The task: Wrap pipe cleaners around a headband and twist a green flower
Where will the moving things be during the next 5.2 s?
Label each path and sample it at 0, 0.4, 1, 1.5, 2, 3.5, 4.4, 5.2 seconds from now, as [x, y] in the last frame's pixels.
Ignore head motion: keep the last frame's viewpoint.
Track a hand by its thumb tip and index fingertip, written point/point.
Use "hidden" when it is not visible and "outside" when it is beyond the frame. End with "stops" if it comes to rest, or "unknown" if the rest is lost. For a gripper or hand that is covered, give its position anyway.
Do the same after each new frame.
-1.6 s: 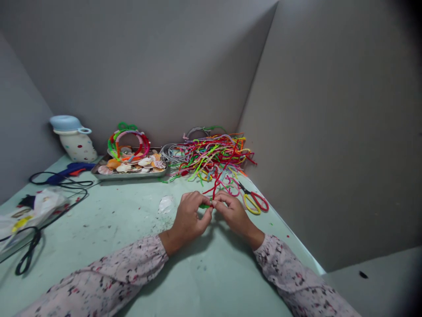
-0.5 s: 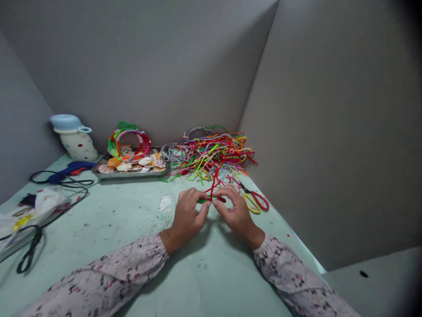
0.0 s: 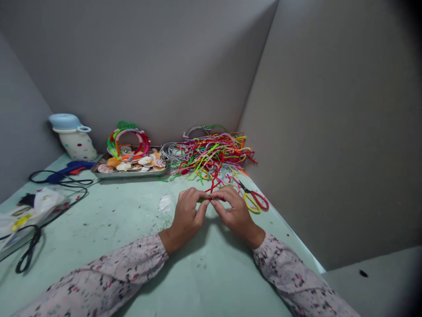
right hand: [214, 203]/[210, 198] [214, 201]/[209, 197] [214, 200]/[210, 198] [214, 200]/[211, 199] [215, 199]/[211, 199] [216, 198]/[215, 207] stops

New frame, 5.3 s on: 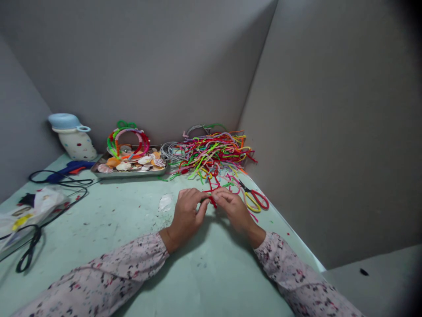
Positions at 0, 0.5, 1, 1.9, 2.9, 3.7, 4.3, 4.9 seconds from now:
headband partly wrapped in green: [208, 197] [206, 196] [208, 198] [215, 199] [209, 198] [212, 206] stops
long red pipe cleaner: [212, 186] [211, 186] [216, 185] [228, 180] [241, 196] [273, 205] [259, 224] [260, 223]
right hand: [215, 195]/[214, 205] [211, 201]/[209, 202] [213, 201]/[211, 199] [222, 203]/[221, 190] [215, 205]/[209, 202] [219, 202]/[217, 194] stops

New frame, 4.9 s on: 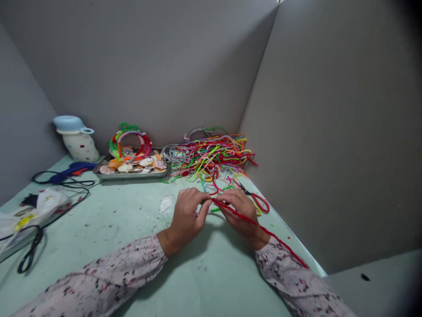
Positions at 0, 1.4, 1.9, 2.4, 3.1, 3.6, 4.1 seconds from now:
long red pipe cleaner: [260, 227] [263, 202] [255, 185] [257, 191] [248, 184] [243, 180] [240, 172]
right hand: [218, 204]/[216, 199] [217, 202]/[215, 202] [216, 203]/[217, 204] [217, 201]/[216, 203] [217, 199]/[218, 205] [218, 198]/[220, 207] [218, 199]/[220, 208]

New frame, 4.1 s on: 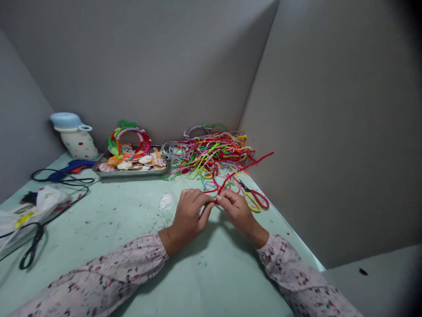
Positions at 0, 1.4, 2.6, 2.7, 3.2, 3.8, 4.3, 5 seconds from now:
long red pipe cleaner: [241, 170] [242, 173] [235, 179] stops
right hand: [218, 196]/[220, 206] [215, 202]/[214, 196] [216, 201]/[213, 198] stops

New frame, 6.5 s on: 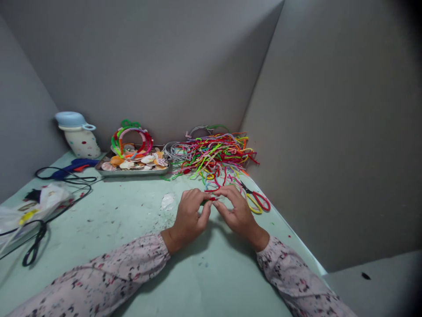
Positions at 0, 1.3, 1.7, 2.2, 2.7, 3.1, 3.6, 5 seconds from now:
long red pipe cleaner: [226, 180] [227, 179] [235, 172] [235, 171] [250, 208] [263, 205] [265, 213] [273, 220]
left hand: [210, 203]/[213, 201] [206, 198]/[210, 194] [204, 196]/[208, 191] [205, 197]/[208, 193] [207, 199]/[211, 194] [208, 200]/[212, 195] [209, 200]/[212, 197] [210, 200]/[214, 198]

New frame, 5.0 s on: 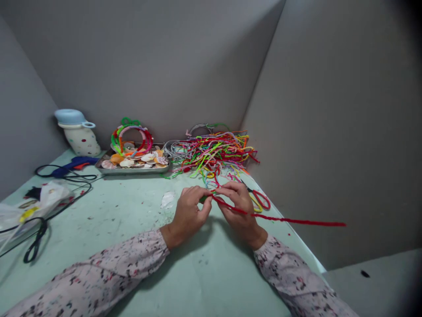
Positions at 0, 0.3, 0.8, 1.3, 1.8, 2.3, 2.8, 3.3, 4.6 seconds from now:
long red pipe cleaner: [274, 218] [268, 225] [271, 228] [265, 194] [252, 180] [246, 178] [232, 178] [229, 178] [224, 179]
right hand: [221, 199]/[216, 191] [218, 200]/[214, 193] [218, 200]/[215, 194] [217, 199]/[215, 195] [216, 199]/[215, 196] [217, 198]/[215, 195] [217, 198]/[217, 201] [219, 196]/[219, 201] [220, 196]/[220, 204]

